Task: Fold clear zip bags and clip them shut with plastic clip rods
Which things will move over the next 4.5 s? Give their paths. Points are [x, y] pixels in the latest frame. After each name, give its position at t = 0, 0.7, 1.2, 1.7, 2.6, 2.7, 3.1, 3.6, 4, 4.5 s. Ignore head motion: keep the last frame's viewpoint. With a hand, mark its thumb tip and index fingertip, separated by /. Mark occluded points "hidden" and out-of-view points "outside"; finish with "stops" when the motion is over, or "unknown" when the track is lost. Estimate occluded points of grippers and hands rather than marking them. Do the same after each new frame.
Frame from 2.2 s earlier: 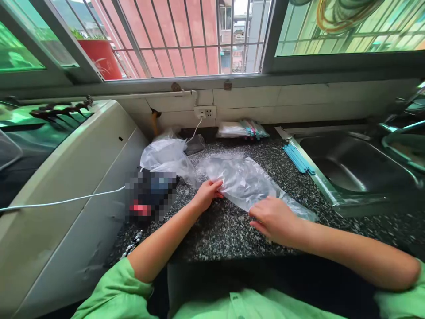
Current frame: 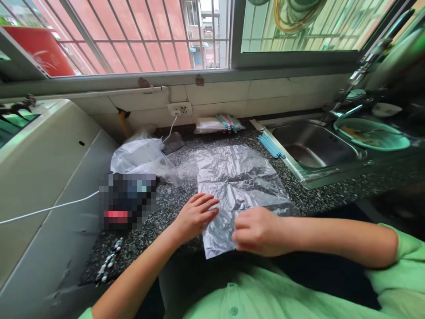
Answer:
clear plastic bag: [239, 188] [237, 195] [226, 187] [213, 167] [223, 190] [223, 191] [222, 194] [222, 196] [218, 199] [214, 199]
left hand: [213, 214]/[222, 212] [201, 216]/[205, 218] [190, 192]/[192, 203] [182, 170]/[179, 181] [185, 210]/[180, 193] [184, 206]/[181, 191] [178, 209]/[176, 196] [177, 216]/[177, 206] [171, 223]/[170, 212] [167, 222]/[165, 213]
right hand: [237, 233]/[240, 230] [264, 164]/[259, 161] [276, 198]/[266, 191] unknown

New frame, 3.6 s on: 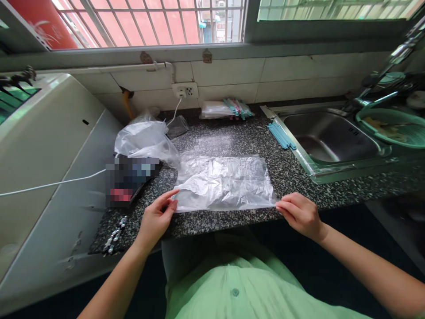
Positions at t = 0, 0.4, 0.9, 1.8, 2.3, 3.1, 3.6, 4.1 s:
clear plastic bag: [224, 184] [220, 188] [216, 187] [233, 193] [233, 200] [233, 194] [241, 196] [241, 202]
left hand: [178, 201]/[178, 191] [171, 207]/[171, 196] [167, 206]/[166, 197] [237, 231]/[235, 210] [225, 218]/[231, 218] [217, 214]/[222, 210] [205, 202]/[211, 193] [236, 229]/[241, 216]
right hand: [278, 206]/[275, 206] [268, 211]/[266, 203] [270, 200]/[263, 200] [285, 220]/[283, 223] [286, 212]/[280, 211] [283, 209]/[278, 210] [292, 222]/[287, 224] [295, 210]/[290, 210]

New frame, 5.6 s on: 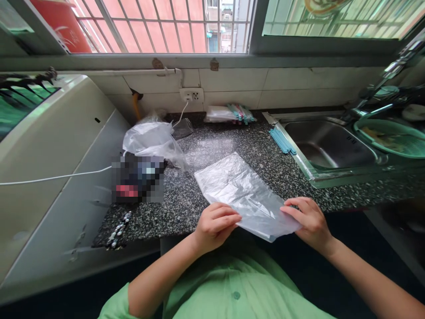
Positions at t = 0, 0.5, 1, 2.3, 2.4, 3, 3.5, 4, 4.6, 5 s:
clear plastic bag: [244, 197] [251, 208] [240, 188] [236, 192] [236, 193] [233, 195] [235, 198] [238, 200] [231, 213] [230, 193]
left hand: [236, 223]/[244, 219] [217, 213]/[226, 212] [210, 205]/[215, 211] [217, 217]/[212, 222] [216, 218]/[212, 223] [215, 226]/[214, 222] [217, 234]/[225, 226] [235, 235]/[239, 228] [204, 217]/[214, 208] [209, 202]/[212, 211]
right hand: [289, 211]/[281, 209] [283, 205]/[277, 194] [263, 196]/[261, 200] [267, 200]/[271, 204] [267, 200]/[269, 197] [264, 213]/[257, 206] [252, 229]/[247, 205] [254, 222]/[246, 221] [257, 208]/[248, 206] [255, 197]/[253, 201]

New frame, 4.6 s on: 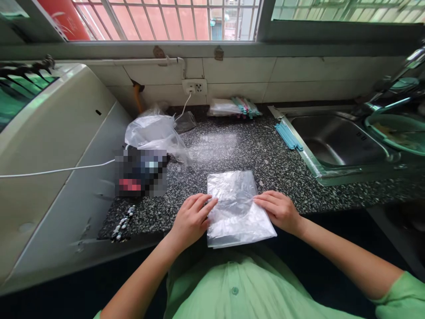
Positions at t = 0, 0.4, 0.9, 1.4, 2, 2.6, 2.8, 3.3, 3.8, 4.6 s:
clear plastic bag: [236, 209] [234, 190] [233, 185] [234, 187] [234, 187] [229, 178] [228, 177] [235, 156] [224, 173] [221, 180]
left hand: [208, 213]/[218, 204] [213, 198]/[215, 206] [215, 188]/[212, 200] [245, 198]/[245, 182] [249, 205]/[244, 183] [241, 192]/[240, 191] [243, 193]/[239, 189] [228, 155]/[230, 157] [220, 151]/[220, 156] [218, 149]/[215, 159]
right hand: [262, 205]/[253, 203] [260, 194]/[257, 198] [258, 191]/[263, 199] [256, 193]/[263, 199] [259, 199]/[259, 203] [254, 190]/[254, 191] [252, 184]/[256, 189] [238, 162]/[239, 149] [237, 154]/[241, 159] [236, 158]/[238, 164]

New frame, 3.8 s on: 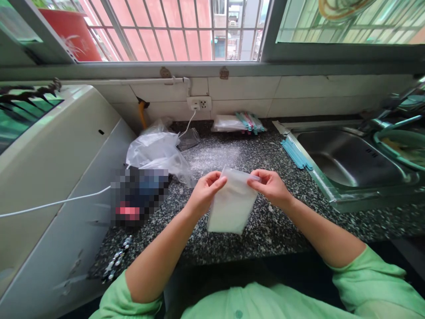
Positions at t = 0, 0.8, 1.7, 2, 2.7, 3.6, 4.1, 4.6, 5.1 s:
clear plastic bag: [232, 202] [228, 210] [243, 182] [239, 191] [228, 189] [229, 189] [231, 190] stops
left hand: [228, 179]/[228, 182] [225, 176]/[222, 184] [234, 180]/[227, 191] [236, 186]/[234, 190] [226, 176]/[223, 179] [232, 180]/[229, 180] stops
right hand: [246, 181]/[250, 185] [245, 184]/[246, 190] [263, 162]/[263, 166] [256, 169]/[256, 172] [240, 188]/[241, 193] [249, 172]/[248, 177] [308, 160]/[307, 159] [300, 161]/[301, 161] [303, 156]/[306, 157]

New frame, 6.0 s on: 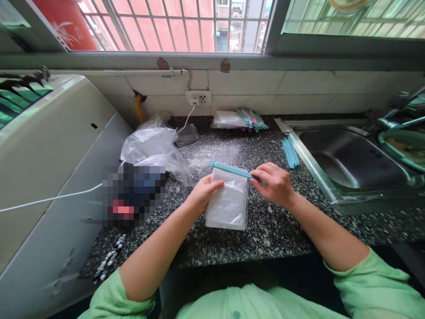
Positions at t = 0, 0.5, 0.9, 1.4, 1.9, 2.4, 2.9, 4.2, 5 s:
blue plastic clip rod: [232, 169] [228, 176] [228, 178] [231, 179] [232, 176] [231, 178] [232, 179] [233, 177] [237, 175]
left hand: [227, 184]/[226, 182] [227, 182]/[226, 184] [223, 173]/[224, 182] [232, 182]/[230, 189] [219, 172]/[223, 176] stops
right hand: [252, 178]/[250, 176] [249, 181]/[246, 179] [246, 185]/[246, 180] [245, 185]/[245, 182] [249, 181]/[247, 180] [246, 184]/[245, 182] [248, 184]/[246, 183] [250, 182]/[249, 180] [254, 177]/[254, 176]

